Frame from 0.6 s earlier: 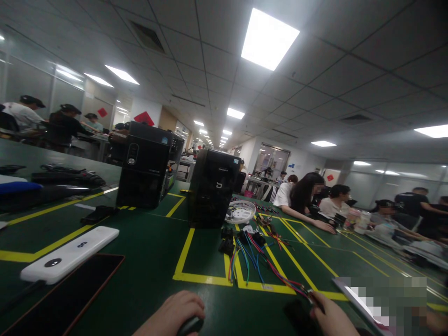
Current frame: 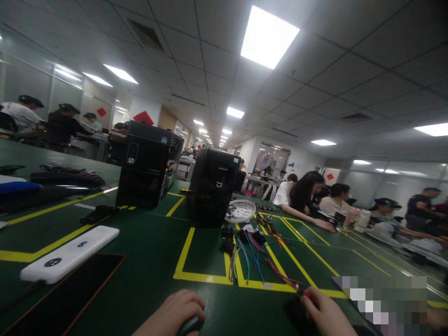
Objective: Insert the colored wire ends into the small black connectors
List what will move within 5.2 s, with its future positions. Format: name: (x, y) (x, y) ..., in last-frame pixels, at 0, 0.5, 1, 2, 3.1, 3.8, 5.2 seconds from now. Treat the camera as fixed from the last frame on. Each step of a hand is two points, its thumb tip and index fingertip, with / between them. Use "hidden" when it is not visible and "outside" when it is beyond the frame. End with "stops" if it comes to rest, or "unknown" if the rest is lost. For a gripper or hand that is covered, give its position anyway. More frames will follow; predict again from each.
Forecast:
small black connector with colored wires: (300, 294) (296, 300) (295, 294) (293, 292) (295, 295) (288, 296) (279, 293)
right hand: (303, 293)/(302, 306) (302, 300)/(301, 313) (301, 297)/(292, 297) (297, 292)/(289, 292) (299, 294)/(292, 298) (293, 295)/(287, 302) (282, 295)/(280, 303)

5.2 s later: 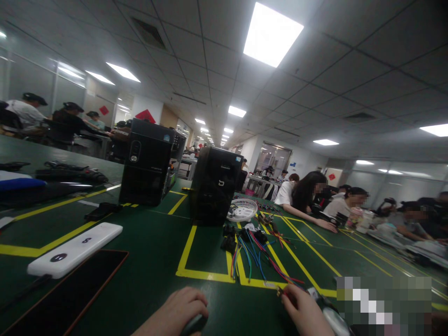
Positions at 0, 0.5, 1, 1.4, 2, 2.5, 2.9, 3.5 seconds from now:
small black connector with colored wires: (281, 292) (283, 293) (286, 294) (286, 294) (305, 289) (301, 292) (296, 293) (291, 296)
right hand: (284, 294)/(282, 302) (289, 295)/(285, 303) (290, 295)/(286, 303) (290, 294)/(287, 303) (305, 287)/(305, 296) (300, 294)/(300, 300) (299, 296)/(298, 302) (300, 298)/(293, 303)

